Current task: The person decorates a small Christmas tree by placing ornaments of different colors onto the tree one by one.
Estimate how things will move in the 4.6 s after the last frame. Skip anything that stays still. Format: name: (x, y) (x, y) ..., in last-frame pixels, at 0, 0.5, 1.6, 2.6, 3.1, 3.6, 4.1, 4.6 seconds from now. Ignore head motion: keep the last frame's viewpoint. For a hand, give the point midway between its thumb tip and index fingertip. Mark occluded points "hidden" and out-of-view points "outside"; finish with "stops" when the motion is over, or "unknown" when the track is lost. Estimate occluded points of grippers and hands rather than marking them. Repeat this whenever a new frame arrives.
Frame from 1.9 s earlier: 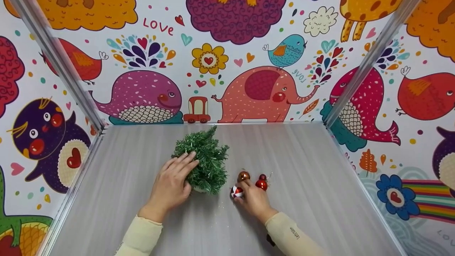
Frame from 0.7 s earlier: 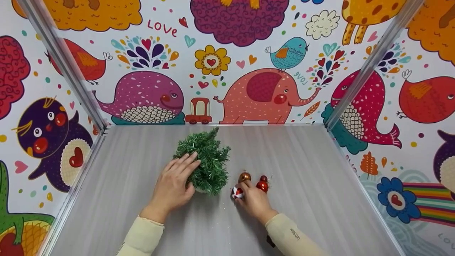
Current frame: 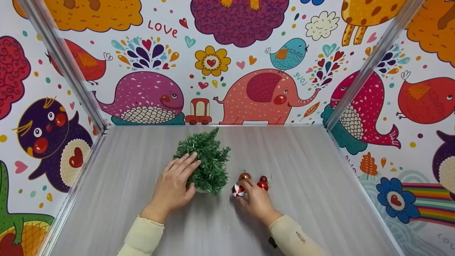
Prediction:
red and white ball ornament: (238, 191) (239, 187) (230, 184) (226, 186) (225, 197) (217, 206) (214, 205) (214, 205)
left hand: (196, 175) (198, 174) (200, 175) (209, 187) (208, 188) (211, 192) stops
right hand: (237, 193) (238, 190) (231, 188) (229, 188) (228, 199) (223, 204) (218, 199) (214, 198)

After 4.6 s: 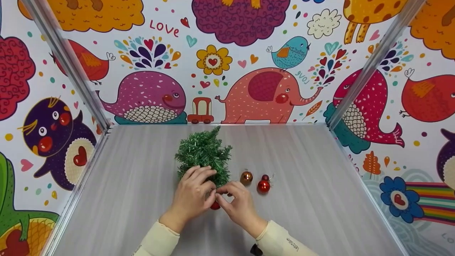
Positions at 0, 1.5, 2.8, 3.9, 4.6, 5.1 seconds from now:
left hand: (213, 193) (211, 191) (211, 192) (219, 183) stops
right hand: (215, 196) (221, 193) (222, 195) (248, 188) (261, 188) (260, 188)

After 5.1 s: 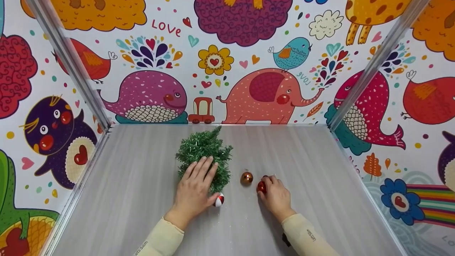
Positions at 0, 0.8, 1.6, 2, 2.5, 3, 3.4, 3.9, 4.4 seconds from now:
red and white ball ornament: (218, 200) (218, 200) (218, 200) (218, 200) (204, 203) (199, 203) (195, 203) (200, 204) (200, 204)
left hand: (218, 182) (215, 182) (215, 178) (214, 177) (208, 177) (204, 178) (201, 178) (201, 177) (204, 178)

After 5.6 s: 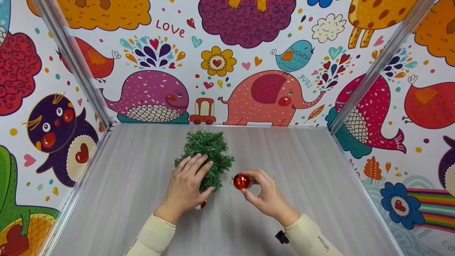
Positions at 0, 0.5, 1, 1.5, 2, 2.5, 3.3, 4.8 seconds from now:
shiny red ball ornament: (241, 181) (231, 185) (226, 188) (219, 191) (208, 201) (212, 198) (214, 190) (214, 189)
left hand: (213, 178) (218, 185) (209, 183) (208, 184) (208, 185) (208, 185) (203, 180) (201, 176)
right hand: (242, 185) (232, 188) (227, 190) (221, 193) (214, 192) (214, 188) (213, 179) (212, 178)

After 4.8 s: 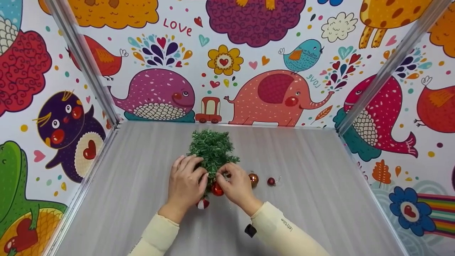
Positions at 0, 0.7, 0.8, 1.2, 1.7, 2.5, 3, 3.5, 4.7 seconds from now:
shiny red ball ornament: (218, 189) (217, 192) (217, 192) (218, 190) (217, 192) (216, 193) (215, 196) (215, 199) (211, 200)
left hand: (206, 176) (204, 178) (205, 179) (207, 177) (208, 177) (207, 180) (210, 180) (208, 187) (202, 185)
right hand: (217, 178) (216, 179) (216, 179) (216, 178) (216, 179) (215, 180) (215, 184) stops

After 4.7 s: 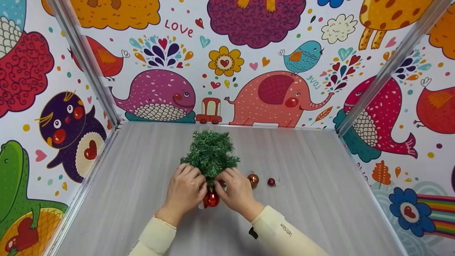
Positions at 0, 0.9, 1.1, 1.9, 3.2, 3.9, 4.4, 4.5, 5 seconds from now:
left hand: (203, 185) (205, 188) (209, 182) (216, 178) (216, 177) (217, 176) (216, 177) (216, 177) (211, 177)
right hand: (216, 185) (219, 187) (222, 184) (259, 185) (250, 181) stops

